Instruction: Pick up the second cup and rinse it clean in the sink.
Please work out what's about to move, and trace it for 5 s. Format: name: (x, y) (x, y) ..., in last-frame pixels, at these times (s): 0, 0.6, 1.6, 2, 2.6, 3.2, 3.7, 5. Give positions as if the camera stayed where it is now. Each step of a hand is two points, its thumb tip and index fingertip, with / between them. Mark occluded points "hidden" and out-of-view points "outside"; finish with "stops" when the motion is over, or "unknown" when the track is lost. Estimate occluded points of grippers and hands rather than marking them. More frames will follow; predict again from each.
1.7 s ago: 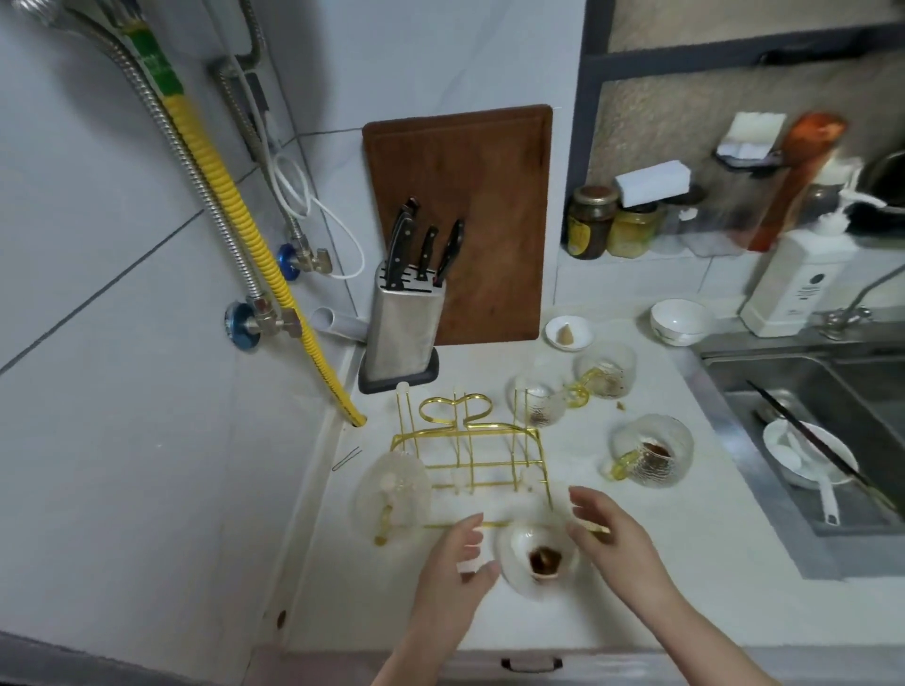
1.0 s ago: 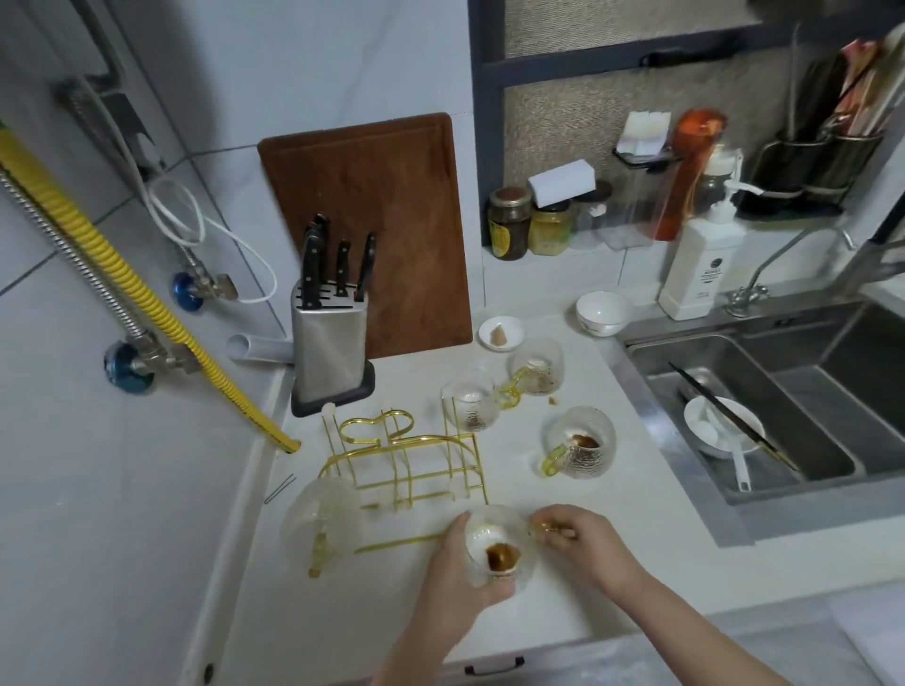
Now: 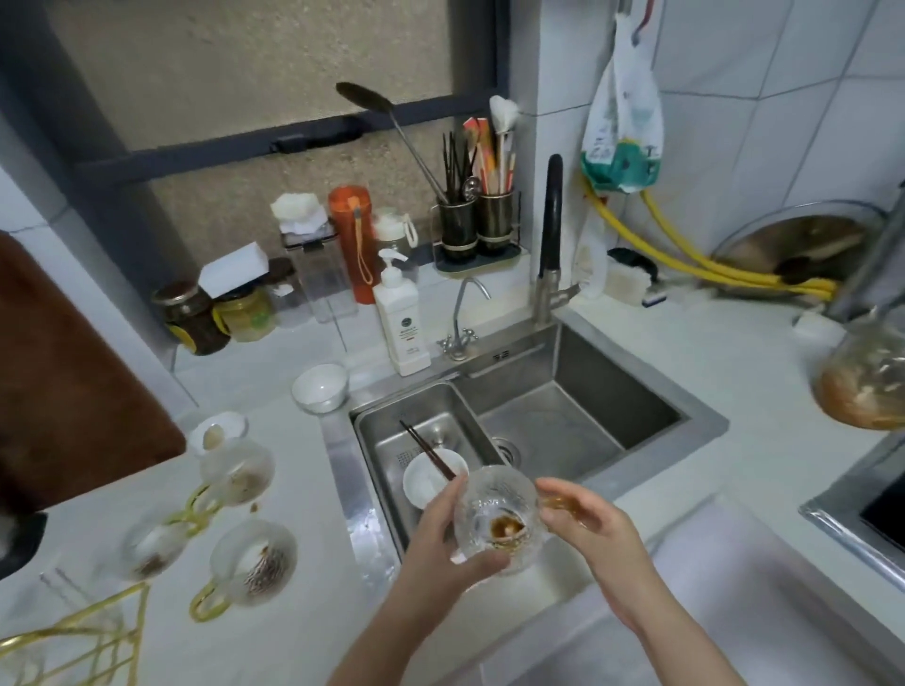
textured glass cup with yellow handle: (498, 518) (549, 387) (559, 310) (554, 305) (558, 305) (558, 307) (552, 319) (555, 334)
left hand: (514, 565)/(480, 480) (577, 420)/(531, 353) (582, 321)/(547, 299) (580, 311)/(538, 293) (584, 314)/(544, 292) (584, 315)/(542, 297) (570, 328)/(542, 305) (549, 322)/(532, 329)
right hand: (538, 516)/(534, 489) (577, 398)/(574, 371) (573, 288)/(572, 285) (576, 290)/(571, 292) (579, 286)/(572, 290) (578, 286)/(575, 289) (573, 343)/(567, 318) (563, 324)/(564, 316)

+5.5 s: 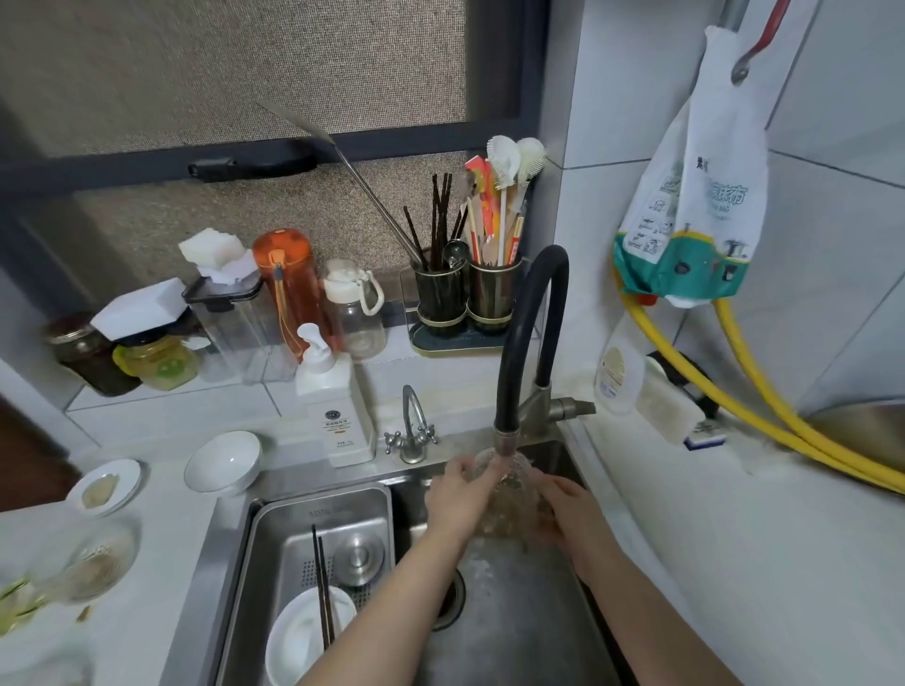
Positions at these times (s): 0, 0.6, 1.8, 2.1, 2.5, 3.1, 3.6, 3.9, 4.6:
textured glass cup with yellow handle: (506, 495) (484, 486) (481, 509) (479, 505) (485, 499) (488, 484) (480, 473) (496, 477) (493, 478)
left hand: (506, 449)/(476, 455) (496, 482)/(461, 458) (489, 478)/(486, 450) (480, 472)/(481, 457) (477, 461)/(461, 451) (486, 454)/(473, 440) (487, 445)/(469, 431) (496, 435)/(495, 448) (490, 455)/(482, 446)
right hand: (525, 469)/(521, 480) (499, 481)/(514, 451) (508, 509)/(495, 487) (493, 495)/(486, 476) (476, 494)/(461, 496) (477, 495)/(466, 490) (475, 482)/(463, 485) (473, 502)/(459, 503) (478, 475)/(460, 473)

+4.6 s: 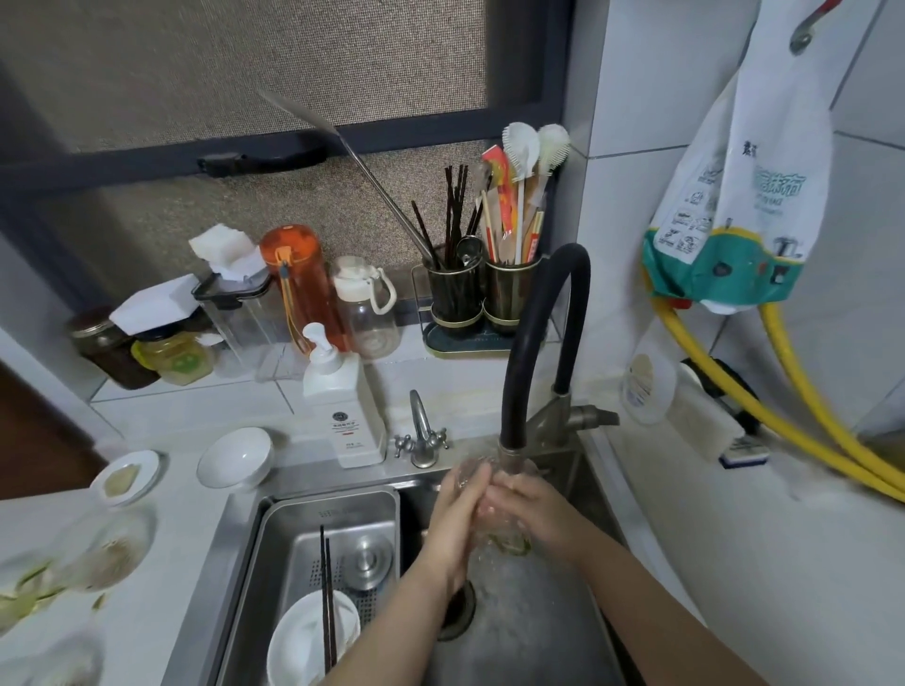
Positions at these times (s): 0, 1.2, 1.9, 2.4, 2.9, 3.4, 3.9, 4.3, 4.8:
textured glass cup with yellow handle: (499, 495) (492, 500) (484, 503) (498, 501) (483, 496) (489, 489) (519, 513) (501, 514) (495, 508)
left hand: (496, 470)/(490, 458) (503, 474)/(478, 455) (472, 463)/(489, 475) (480, 461)/(495, 485) (491, 462)/(482, 463) (519, 496)/(444, 426) (552, 557)/(517, 466) (510, 477)/(507, 479) (492, 478)/(460, 451)
right hand: (483, 490)/(465, 488) (493, 473)/(479, 490) (471, 483)/(452, 491) (481, 548)/(450, 498) (484, 512)/(478, 488) (487, 533)/(495, 484) (491, 569)/(527, 502) (494, 505)/(500, 478) (509, 471)/(503, 459)

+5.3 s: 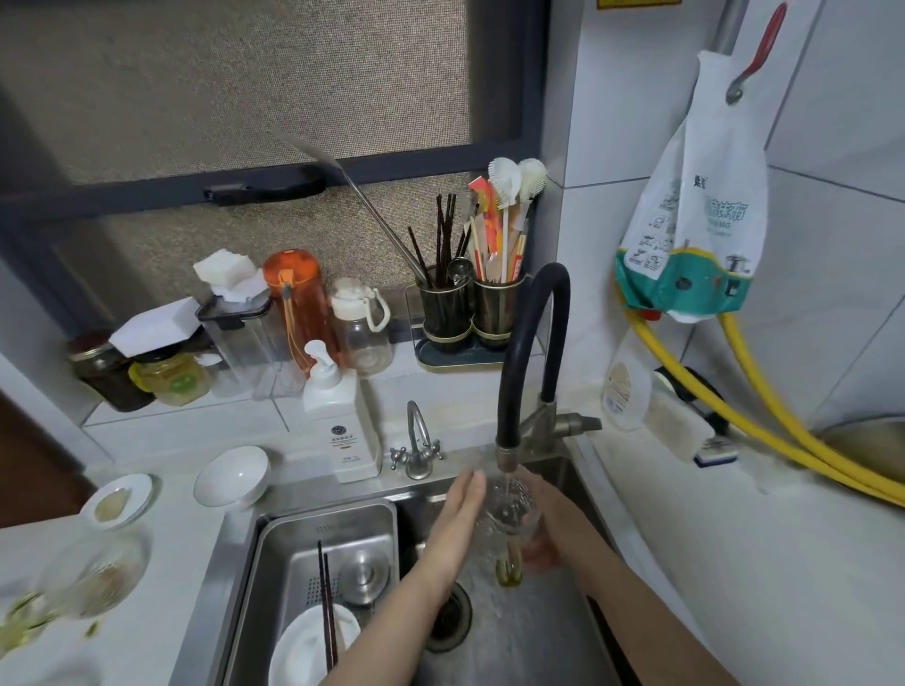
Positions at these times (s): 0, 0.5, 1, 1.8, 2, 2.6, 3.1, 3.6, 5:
textured glass cup with yellow handle: (508, 512) (496, 517) (509, 510) (515, 510) (511, 501) (520, 496) (521, 497) (515, 519) (488, 584)
left hand: (481, 468)/(475, 462) (468, 462)/(508, 493) (496, 526)/(487, 485) (482, 515)/(476, 508) (476, 512)/(473, 502) (486, 506)/(483, 497) (490, 507)/(485, 498) (474, 507)/(470, 506) (466, 576)/(458, 572)
right hand: (511, 476)/(502, 494) (498, 546)/(491, 476) (494, 542)/(502, 472) (515, 524)/(518, 467) (517, 516)/(519, 463) (562, 444)/(583, 413) (558, 451)/(571, 417) (510, 548)/(528, 472) (488, 603)/(527, 563)

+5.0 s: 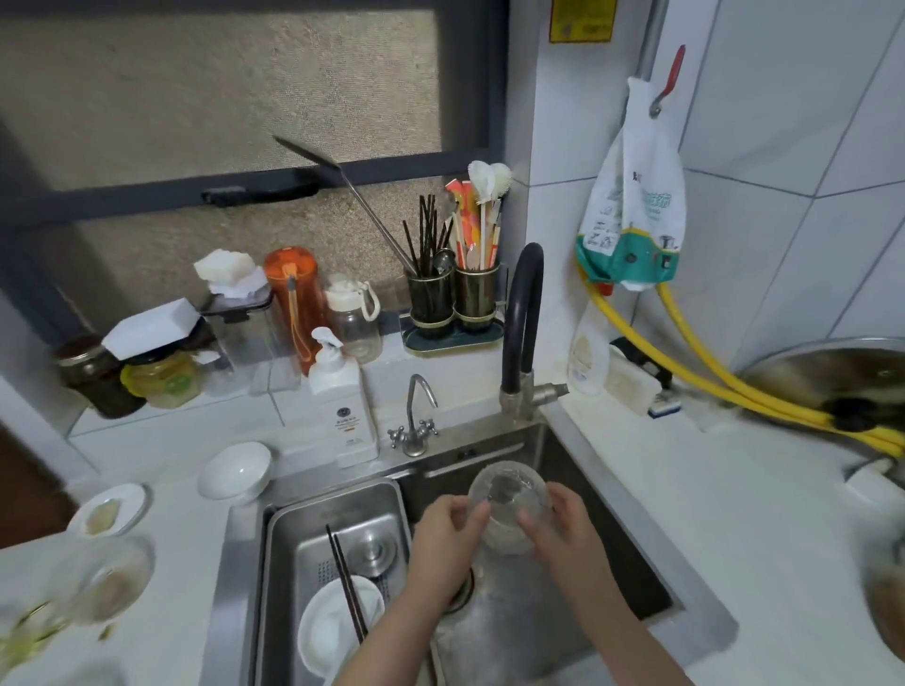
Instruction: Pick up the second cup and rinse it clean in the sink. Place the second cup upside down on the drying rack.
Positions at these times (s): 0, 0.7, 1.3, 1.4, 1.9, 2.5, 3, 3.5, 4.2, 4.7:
textured glass cup with yellow handle: (508, 505) (470, 560) outside outside outside outside outside outside outside outside
left hand: (488, 502)/(479, 504) (463, 585)/(431, 547) outside outside outside outside outside outside outside outside
right hand: (513, 514)/(537, 484) (482, 564)/(492, 511) outside outside outside outside outside outside outside outside

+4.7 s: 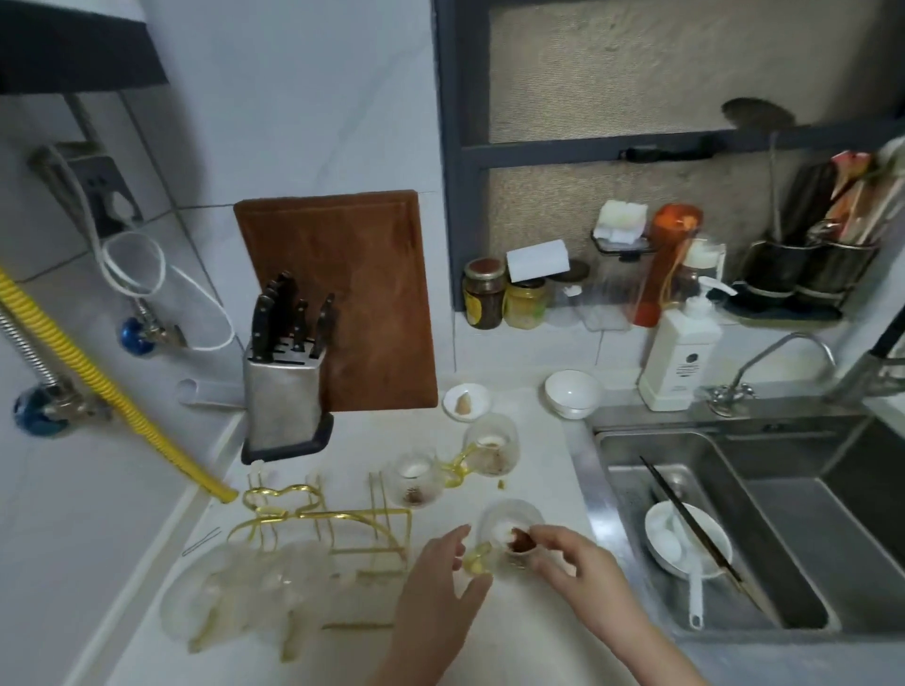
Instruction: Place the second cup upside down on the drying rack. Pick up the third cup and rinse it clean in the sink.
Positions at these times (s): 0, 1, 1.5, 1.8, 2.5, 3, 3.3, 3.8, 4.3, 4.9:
textured glass cup with yellow handle: (511, 535) (526, 527) (752, 521) outside outside outside outside outside outside outside
left hand: (489, 570)/(469, 519) (546, 544)/(520, 502) (771, 568)/(726, 487) outside outside outside/(868, 462) outside/(871, 423) outside/(889, 430) (881, 404)/(859, 416) (900, 427)/(904, 433)
right hand: (530, 565)/(524, 539) (526, 560)/(533, 509) (755, 559)/(796, 485) outside outside outside outside outside outside outside

